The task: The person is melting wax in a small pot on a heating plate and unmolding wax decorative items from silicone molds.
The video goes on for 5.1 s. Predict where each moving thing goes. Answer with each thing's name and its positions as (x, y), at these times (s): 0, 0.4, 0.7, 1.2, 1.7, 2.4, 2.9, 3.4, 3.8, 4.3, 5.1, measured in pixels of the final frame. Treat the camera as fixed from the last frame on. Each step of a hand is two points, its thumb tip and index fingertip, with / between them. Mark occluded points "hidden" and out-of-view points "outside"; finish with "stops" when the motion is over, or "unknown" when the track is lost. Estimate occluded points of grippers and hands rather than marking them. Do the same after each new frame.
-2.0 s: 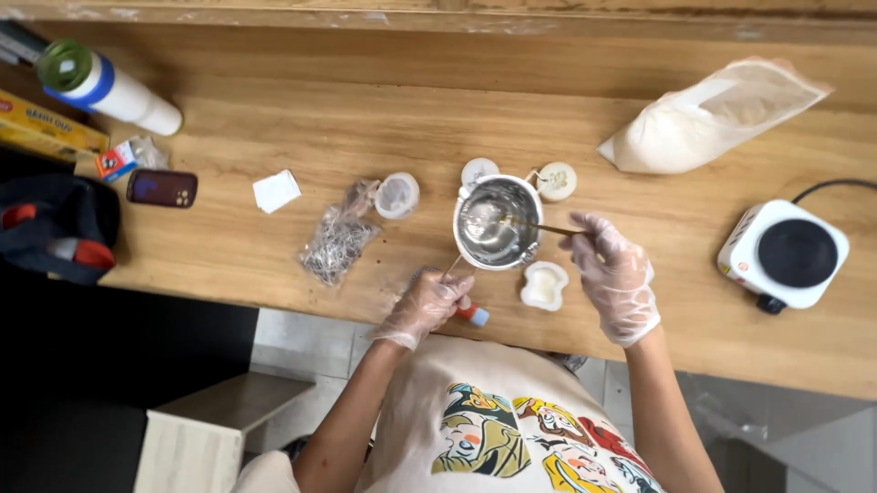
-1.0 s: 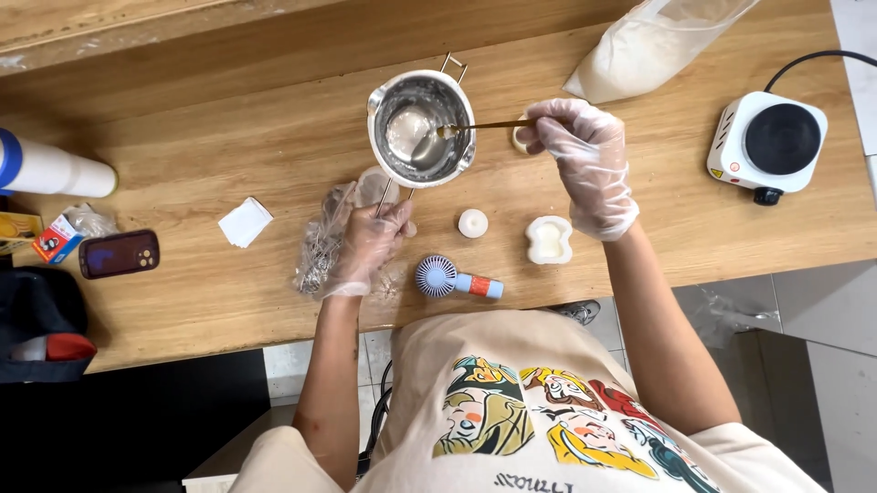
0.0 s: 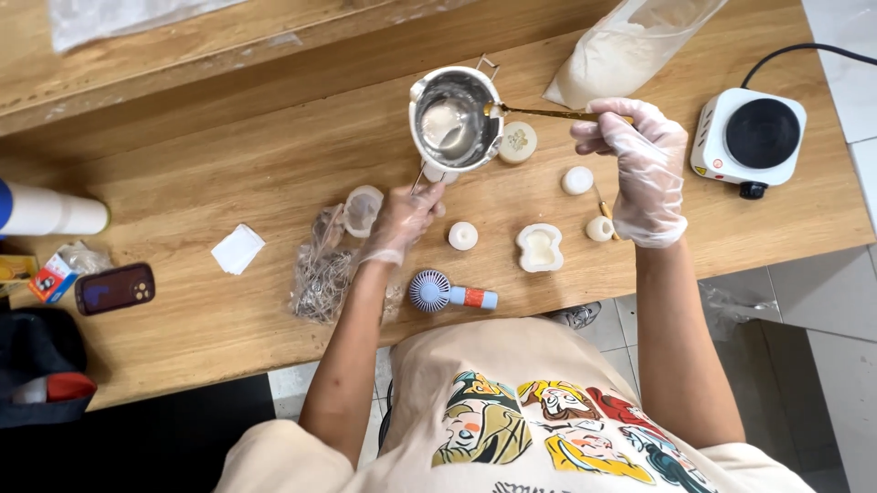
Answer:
small steel melting pot: (455, 119) (514, 101) (512, 111) (504, 172) (586, 176) (799, 119) (818, 107) (832, 111) stops
long gold spoon: (548, 112) (613, 120) (618, 118) (582, 159) (621, 196) (824, 145) (852, 125) (854, 137) stops
left hand: (441, 186)/(442, 203) (487, 162)/(477, 187) (487, 176)/(483, 196) (481, 234)/(471, 256) (532, 240)/(519, 264) (711, 171)/(692, 195) (738, 160)/(718, 178) (679, 144)/(660, 144) (498, 217)/(494, 215) (467, 249)/(464, 251) (543, 242)/(530, 208)
right hand: (606, 115)/(595, 109) (659, 131)/(652, 125) (663, 126)/(652, 121) (629, 154)/(618, 151) (635, 199)/(628, 187) (874, 305)/(847, 304) outside/(876, 315) (849, 297)/(833, 289) (719, 246)/(709, 243) (538, 258)/(561, 242) (569, 242)/(573, 223)

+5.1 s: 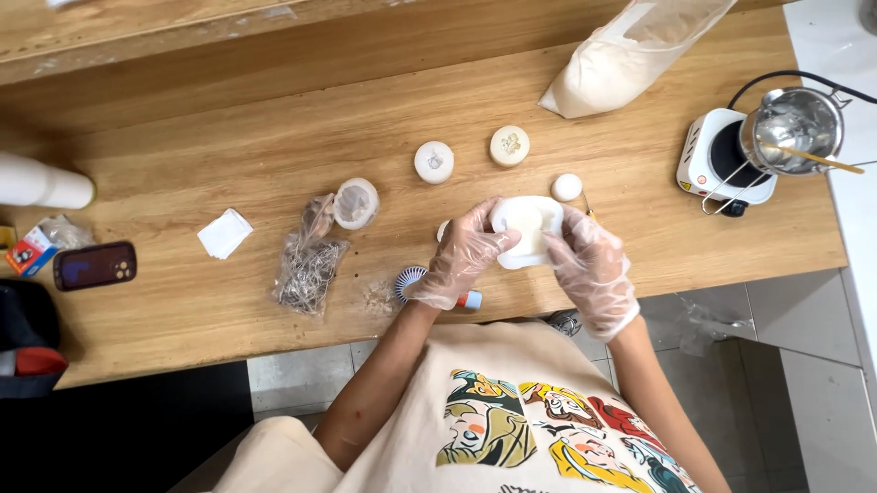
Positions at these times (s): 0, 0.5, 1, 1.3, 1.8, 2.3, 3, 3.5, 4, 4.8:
white wavy silicone mold: (526, 231) (518, 231) (523, 238) (522, 226) (509, 227) stops
small round silicone mold: (566, 188) (566, 188) (566, 187) (564, 187) (519, 176) (543, 212) (538, 230) (499, 248) (499, 268) (483, 281)
left hand: (519, 236)/(510, 202) (506, 231)/(503, 201) (526, 233)/(512, 208) (531, 228)/(508, 195) (508, 168)/(519, 155) (528, 203)/(545, 196) (524, 223)/(540, 212) (501, 239)/(511, 216) (482, 253)/(494, 239) (493, 299)/(465, 248)
right hand: (544, 235)/(549, 217) (543, 235)/(552, 201) (560, 213)/(580, 169) (565, 201)/(573, 173) (569, 192)/(576, 125) (573, 214)/(570, 192) (560, 215)/(555, 218) (508, 252)/(516, 223) (522, 280)/(511, 249) (507, 291)/(508, 238)

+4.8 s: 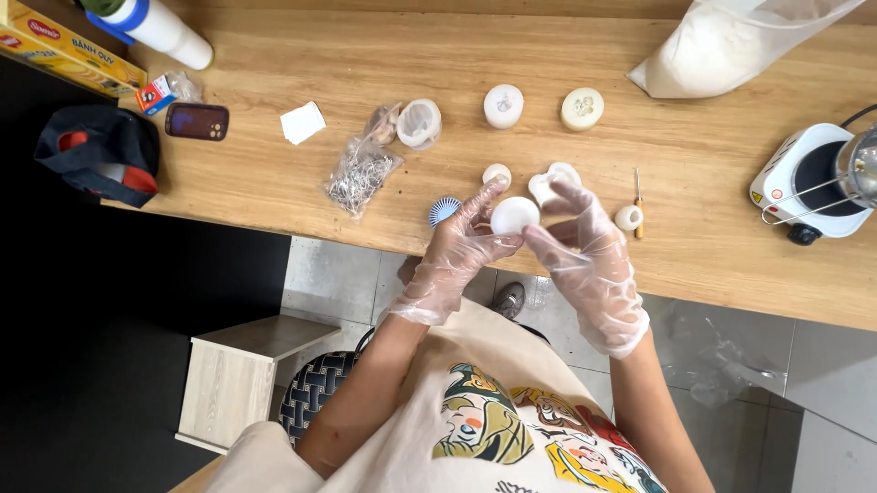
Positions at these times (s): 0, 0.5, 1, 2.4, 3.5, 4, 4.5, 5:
small round silicone mold: (514, 218) (498, 222) (463, 253) (386, 254) (388, 243) (395, 244) (409, 234) (406, 232)
left hand: (519, 242)/(509, 190) (501, 207)/(507, 200) (459, 241)/(472, 233) (371, 237)/(390, 233) (366, 218)/(409, 208) (374, 219)/(410, 208) (412, 255)/(419, 209) (393, 238)/(402, 209)
right hand: (533, 226)/(552, 180) (499, 238)/(516, 205) (476, 264)/(486, 261) (408, 260)/(404, 251) (400, 253)/(403, 237) (392, 263)/(406, 234) (394, 262)/(407, 222) (392, 250)/(403, 221)

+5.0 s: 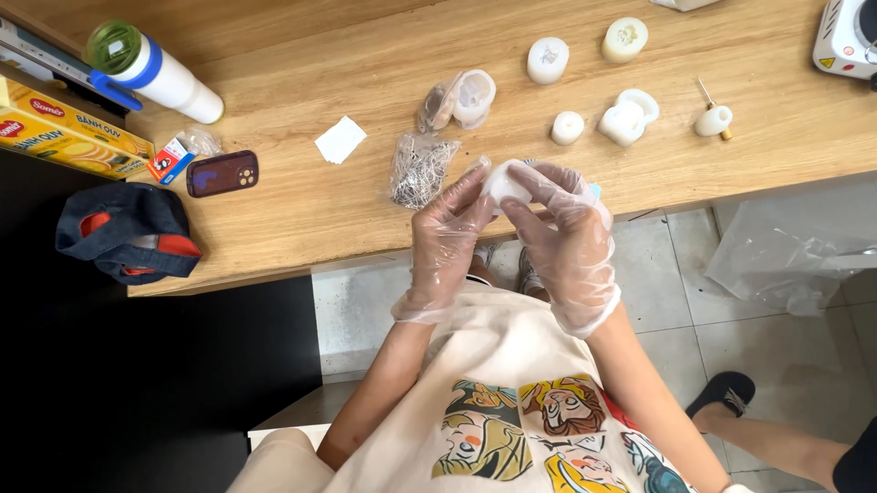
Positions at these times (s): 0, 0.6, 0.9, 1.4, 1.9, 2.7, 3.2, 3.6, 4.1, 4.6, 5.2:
small round silicone mold: (507, 185) (499, 192) (495, 195) (499, 193) (498, 197) (486, 193) (482, 194) (487, 207) (479, 196) (492, 195) (496, 186)
white molded wax piece: hidden hidden hidden hidden hidden (490, 205) (489, 202) (499, 201) (521, 198) (612, 177) (650, 165)
left hand: (489, 200)/(483, 168) (490, 206)/(485, 170) (481, 205)/(482, 177) (494, 206)/(474, 172) (494, 218)/(488, 181) (470, 211)/(480, 188) (464, 211)/(479, 190) (468, 210)/(485, 199) (471, 199)/(475, 185) (489, 198)/(492, 186) (506, 166)/(490, 142)
right hand: (505, 205)/(510, 169) (520, 213)/(510, 169) (528, 213)/(508, 180) (527, 202)/(521, 190) (524, 200)/(522, 175) (510, 203)/(505, 178) (498, 208)/(496, 177) (498, 229)/(485, 192) (516, 214)/(510, 187) (651, 175)/(578, 174) (694, 151)/(612, 175)

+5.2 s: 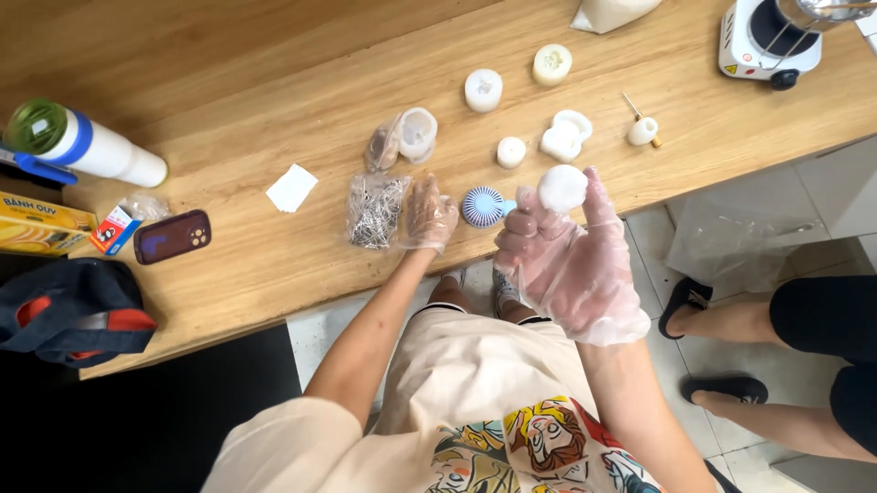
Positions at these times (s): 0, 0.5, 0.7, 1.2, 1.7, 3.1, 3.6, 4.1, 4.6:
white molded wax piece: (562, 189) (513, 211) (510, 214) (476, 225) (507, 227) (516, 278) (460, 232) (444, 207) (454, 212)
left hand: (450, 198)/(433, 177) (485, 218)/(514, 173) (489, 224)/(511, 174) (457, 245)/(479, 186) (472, 230)/(500, 189) (477, 310)/(506, 205) (424, 208)/(472, 196) (411, 190)/(462, 178) (407, 190)/(475, 186)
right hand: (598, 172)/(531, 202) (559, 179)/(507, 196) (574, 183)/(507, 204) (493, 264)/(523, 209) (484, 251)/(528, 196) (520, 313)/(564, 242) (615, 229)/(623, 154) (608, 146)/(559, 112) (579, 233)/(575, 217)

